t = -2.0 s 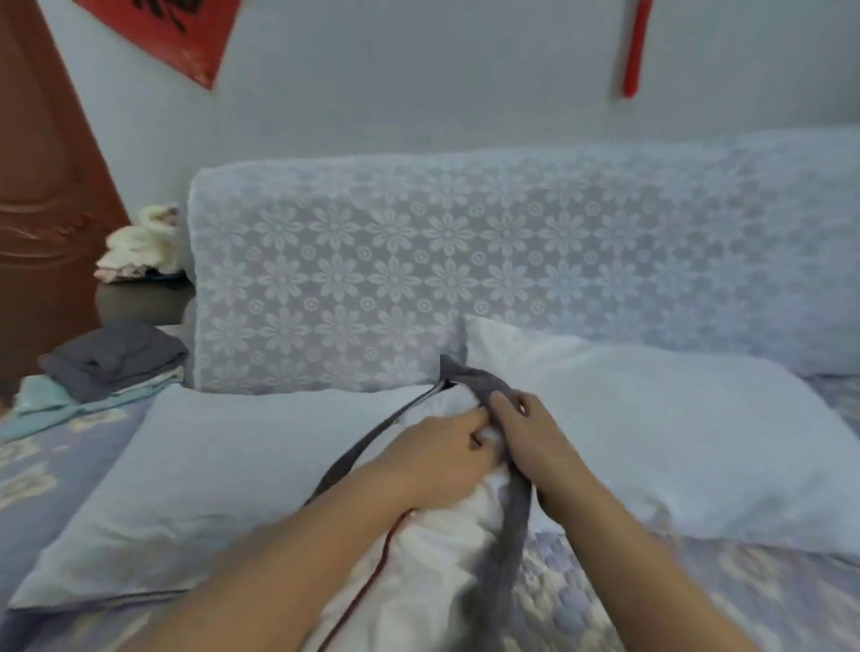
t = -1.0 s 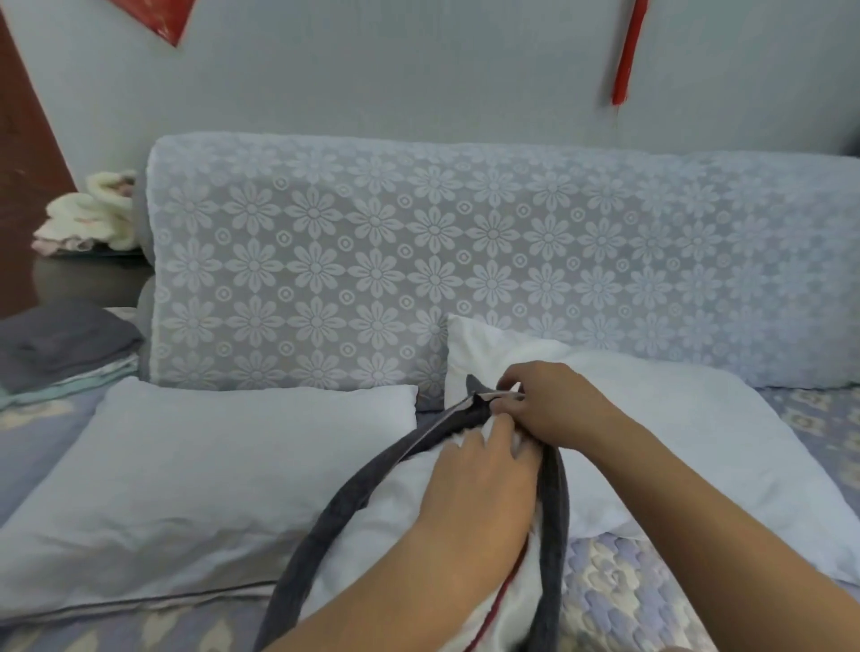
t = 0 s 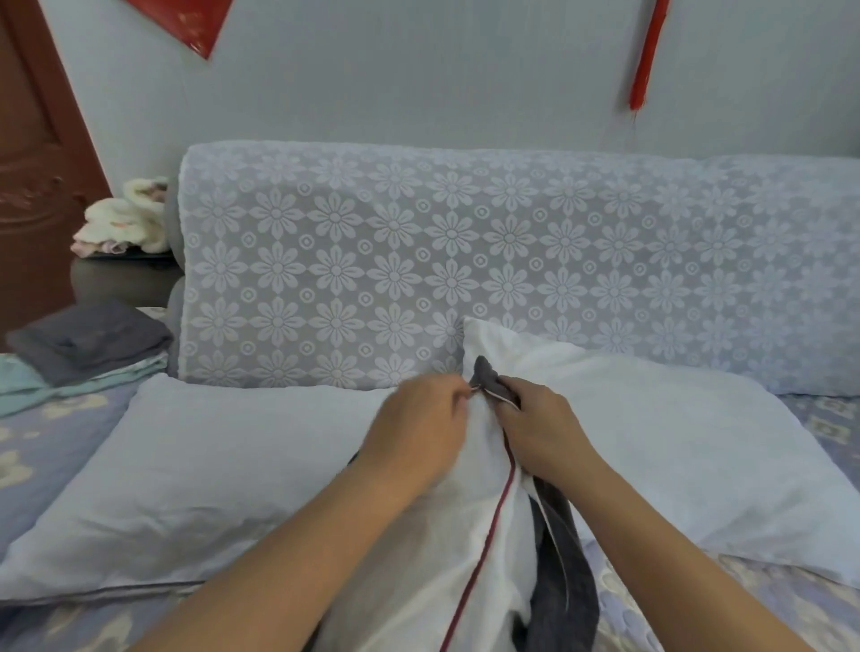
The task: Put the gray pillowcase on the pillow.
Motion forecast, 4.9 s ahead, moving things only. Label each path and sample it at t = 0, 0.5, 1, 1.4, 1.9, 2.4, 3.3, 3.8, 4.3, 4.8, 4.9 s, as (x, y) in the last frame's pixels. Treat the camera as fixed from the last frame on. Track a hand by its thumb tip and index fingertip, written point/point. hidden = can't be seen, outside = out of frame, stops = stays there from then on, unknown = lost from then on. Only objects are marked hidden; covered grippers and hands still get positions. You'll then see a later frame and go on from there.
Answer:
gray zippered pillowcase: (558, 571) (542, 594) (449, 561) (458, 628) (433, 608) (424, 551) (423, 528) (421, 522) (361, 533) (390, 515) (381, 519)
white pillow with red piping: (443, 551) (408, 555) (317, 537) (372, 541) (368, 525) (388, 445) (409, 423) (423, 417) (377, 454) (364, 425) (361, 428)
left hand: (463, 391)/(471, 386) (308, 469)/(309, 468) (333, 351)/(351, 366) (417, 382)/(429, 382) (454, 387)/(447, 406) (391, 510)/(374, 462) (312, 411)/(294, 422) (284, 410)/(276, 420) (618, 509)/(595, 455) (534, 450)/(519, 431) (518, 456)/(499, 433)
right hand: (498, 392)/(482, 396) (490, 413)/(495, 407) (490, 357)/(504, 351) (436, 535)/(436, 471) (431, 508)/(422, 492) (433, 442)/(444, 424) (595, 405)/(597, 417) (608, 376)/(603, 393) (632, 384)/(631, 416) (598, 438)/(599, 445) (556, 433)/(563, 416)

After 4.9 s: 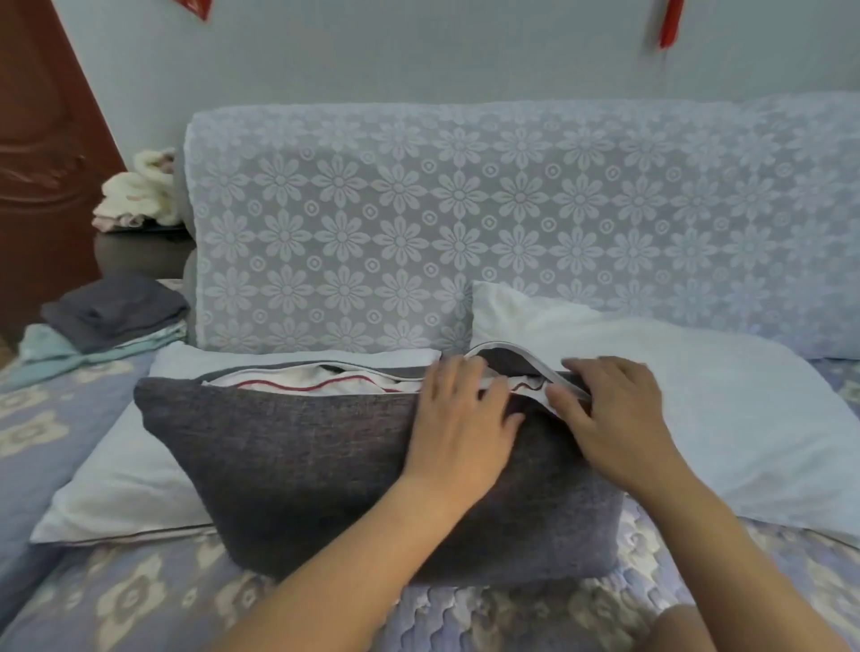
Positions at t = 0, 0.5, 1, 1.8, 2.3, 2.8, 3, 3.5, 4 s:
gray zippered pillowcase: (376, 470) (420, 486) (425, 488) (423, 503) (430, 498) (424, 501) (422, 504) (426, 501) (421, 484)
white pillow with red piping: (356, 384) (419, 386) (410, 384) (421, 389) (406, 387) (400, 395) (396, 390) (373, 392) hidden
left hand: (512, 412)/(495, 389) (299, 377)/(296, 352) (213, 380)/(208, 378) (310, 437)/(275, 452) (228, 362)/(276, 356) (219, 397)/(202, 405) (188, 378)/(192, 364) (214, 381)/(184, 403) (225, 337)/(218, 358)
right hand: (551, 389)/(563, 373) (564, 415)/(551, 369) (585, 385)/(579, 354) (593, 393)/(620, 417) (600, 364)/(591, 364) (607, 377)/(600, 358) (622, 391)/(615, 369) (638, 364)/(638, 372) (636, 342)/(636, 354)

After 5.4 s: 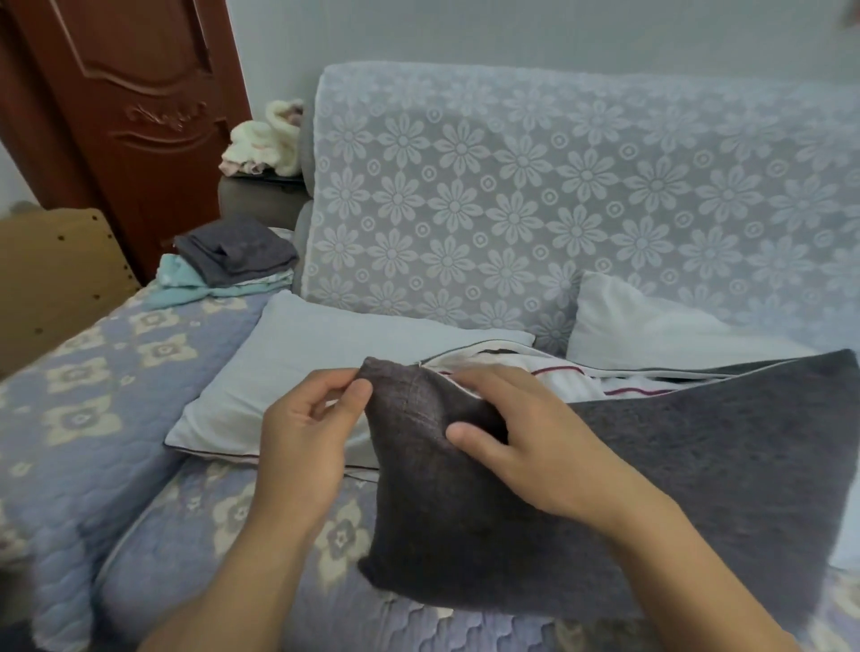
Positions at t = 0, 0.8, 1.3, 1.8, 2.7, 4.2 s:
gray zippered pillowcase: (632, 477) (620, 499) (612, 504) (601, 519) (552, 514) (588, 513)
white pillow with red piping: (571, 384) (575, 411) (590, 409) (585, 417) (660, 409) (768, 421)
left hand: (363, 384)/(370, 378) (398, 434)/(372, 376) (398, 432)/(399, 410) (397, 419)/(392, 429) (377, 406)/(361, 446) (463, 425)/(442, 437)
right hand: (449, 427)/(442, 383) (395, 451)/(409, 461) (414, 399)/(413, 412) (411, 385)/(420, 377) (522, 375)/(529, 391) (655, 398)/(670, 407)

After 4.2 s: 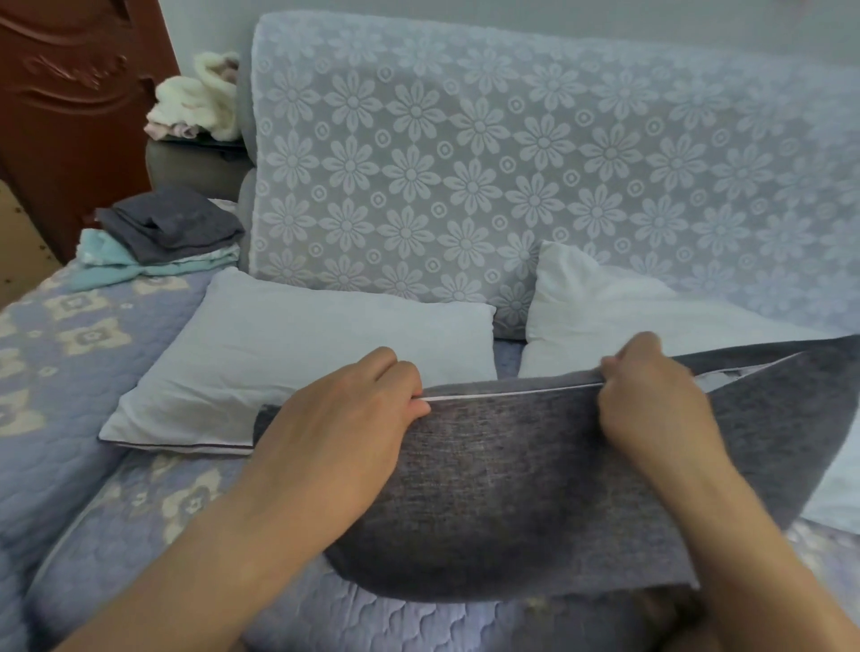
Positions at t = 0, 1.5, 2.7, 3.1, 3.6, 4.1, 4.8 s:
gray zippered pillowcase: (551, 477) (565, 483) outside outside hidden hidden hidden
left hand: (424, 399)/(403, 412) (593, 397)/(564, 396) outside (770, 433)/(765, 395) (332, 512)/(334, 471) (234, 438)/(238, 413) (198, 249)/(181, 229)
right hand: (613, 362)/(627, 369) (755, 350)/(764, 350) outside outside (528, 450)/(525, 424) (326, 318)/(339, 299) (299, 324)/(308, 315)

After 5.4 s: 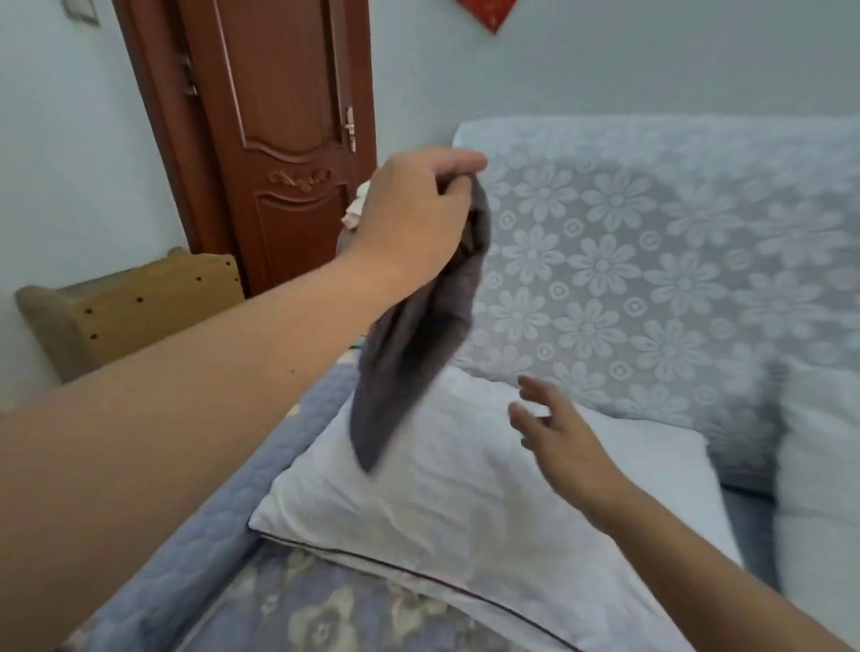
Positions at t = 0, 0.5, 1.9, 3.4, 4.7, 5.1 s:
gray zippered pillowcase: (419, 329) outside outside (672, 612) (619, 616) outside
left hand: (458, 175)/(484, 155) (677, 646)/(652, 578) (564, 438)/(521, 449) outside (483, 426)/(475, 377) (422, 611)/(437, 574)
right hand: (511, 403)/(515, 374) outside outside outside (746, 497)/(726, 441) outside

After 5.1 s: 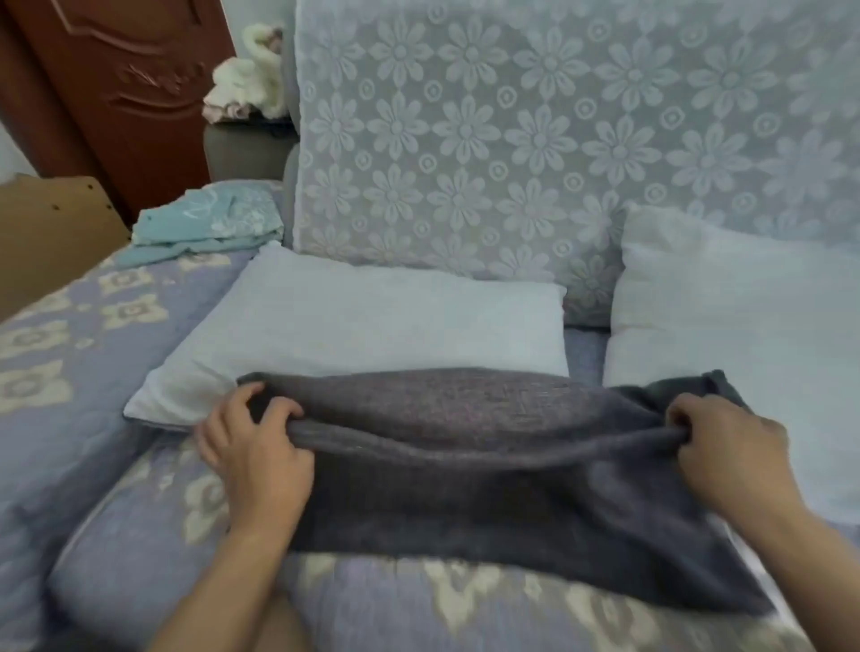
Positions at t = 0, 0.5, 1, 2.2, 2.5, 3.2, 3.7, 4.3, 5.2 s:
gray zippered pillowcase: (490, 470) (533, 511) (494, 506) (522, 525) (535, 529) (446, 496) (447, 500) (447, 494) (542, 514)
left hand: (286, 448)/(298, 418) (374, 491)/(373, 475) (270, 506)/(277, 466) (564, 415)/(564, 416) (576, 457)/(567, 446) (565, 450)/(560, 480) (572, 440)/(573, 464) (556, 442)/(550, 465) (511, 452)/(505, 477)
right hand: (702, 452)/(680, 438) (724, 505)/(685, 481) (678, 485)/(664, 457) (596, 423)/(599, 429) (594, 430)/(583, 429) (576, 447)/(587, 475) (594, 430)/(593, 449) (631, 411)/(635, 414) (582, 436)/(595, 468)

